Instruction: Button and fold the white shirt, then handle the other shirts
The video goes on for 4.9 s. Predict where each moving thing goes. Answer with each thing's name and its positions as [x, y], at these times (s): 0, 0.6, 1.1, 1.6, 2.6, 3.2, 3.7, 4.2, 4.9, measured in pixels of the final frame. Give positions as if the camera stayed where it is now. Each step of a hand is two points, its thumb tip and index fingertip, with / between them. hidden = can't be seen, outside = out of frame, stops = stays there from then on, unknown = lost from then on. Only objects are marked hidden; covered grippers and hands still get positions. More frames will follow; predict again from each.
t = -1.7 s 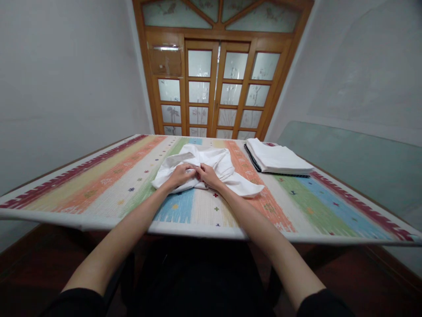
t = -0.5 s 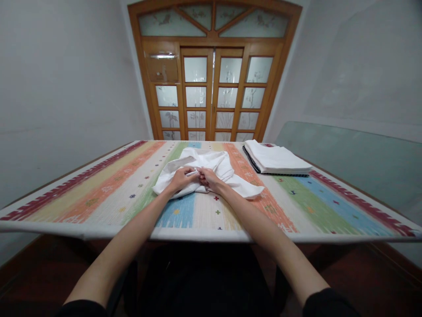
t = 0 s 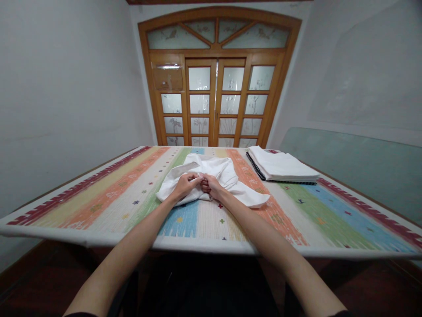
left hand: [202, 178]/[199, 183] [201, 181]/[200, 184] [200, 180]/[201, 183] [201, 182]/[200, 184] [183, 173]/[183, 172] [197, 176]/[199, 175] [200, 174]/[194, 181] [200, 177]/[200, 183] [202, 181]/[202, 182]

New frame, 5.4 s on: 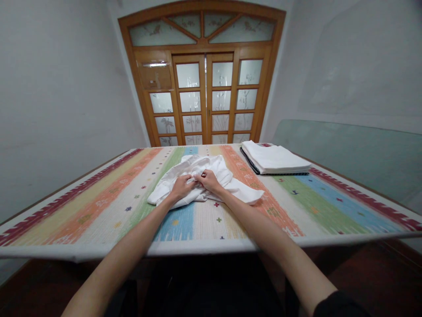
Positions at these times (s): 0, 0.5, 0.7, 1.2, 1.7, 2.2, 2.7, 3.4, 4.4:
left hand: [197, 181]/[195, 184] [197, 179]/[197, 184] [196, 180]/[197, 183] [197, 181]/[195, 182] [197, 180]/[195, 178] [198, 180]/[195, 178] [196, 182]/[197, 180] [197, 183]/[196, 186] [180, 166]/[178, 168]
right hand: [194, 175]/[198, 179] [195, 175]/[200, 181] [196, 175]/[200, 181] [195, 174]/[200, 179] [195, 172]/[200, 179] [195, 173]/[200, 179] [194, 178]/[200, 183] [196, 175]/[200, 180] [201, 179]/[206, 175]

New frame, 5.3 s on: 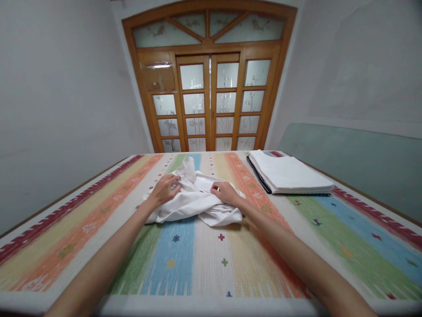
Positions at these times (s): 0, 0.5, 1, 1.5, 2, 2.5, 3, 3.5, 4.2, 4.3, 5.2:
white button-up shirt: [195, 195] [200, 197] [201, 198] [200, 198] [200, 198] [200, 198] [200, 194] [200, 195] [199, 196] [201, 192] [205, 193]
left hand: [179, 185]/[182, 181] [195, 183]/[197, 179] [194, 189]/[199, 182] [193, 187]/[197, 186] [195, 187]/[197, 186] [196, 186]/[197, 186] [195, 186]/[197, 186] [195, 185]/[197, 187] [188, 181]/[191, 182] [187, 178]/[189, 180] [205, 183]/[203, 184]
right hand: [212, 190]/[212, 192] [197, 182]/[197, 186] [194, 185]/[196, 189] [200, 184]/[201, 190] [199, 182]/[201, 188] [199, 184]/[201, 188] [198, 186]/[202, 190] [198, 185]/[202, 189] [211, 174]/[213, 178] [214, 169]/[216, 173] [208, 182]/[210, 186]

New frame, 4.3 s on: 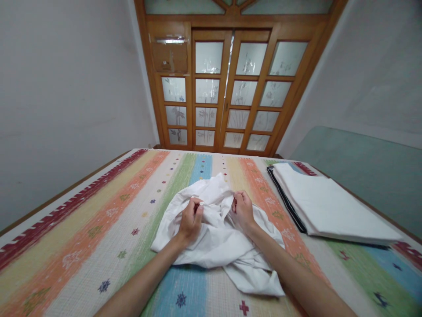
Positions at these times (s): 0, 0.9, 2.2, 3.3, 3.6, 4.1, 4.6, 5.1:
left hand: [200, 206]/[202, 207] [223, 214]/[220, 213] [216, 215]/[220, 215] [215, 216]/[218, 218] [215, 217]/[218, 219] [219, 220]/[217, 223] stops
right hand: [234, 193]/[237, 198] [225, 211]/[227, 215] [219, 214]/[221, 221] [218, 216]/[222, 225] stops

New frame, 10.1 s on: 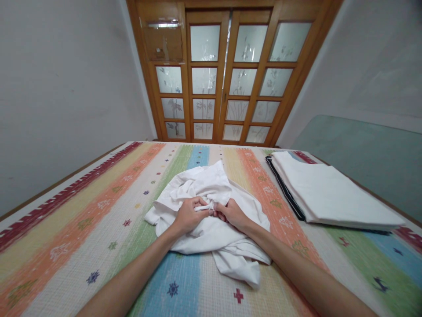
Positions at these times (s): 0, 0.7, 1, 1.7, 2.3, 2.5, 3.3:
white button-up shirt: [209, 215] [209, 215] [209, 216] [209, 216] [209, 215] [210, 215] [213, 207]
left hand: [212, 213]/[208, 210] [211, 212]/[206, 212] [211, 213]/[207, 213] [209, 210]/[208, 213] [208, 210]/[208, 212] [209, 210]/[208, 211] [197, 194]/[181, 205]
right hand: [213, 206]/[216, 216] [210, 206]/[214, 217] [211, 206]/[215, 217] [211, 205]/[216, 216] [211, 206]/[215, 217] [212, 205]/[216, 216] [252, 176]/[255, 181]

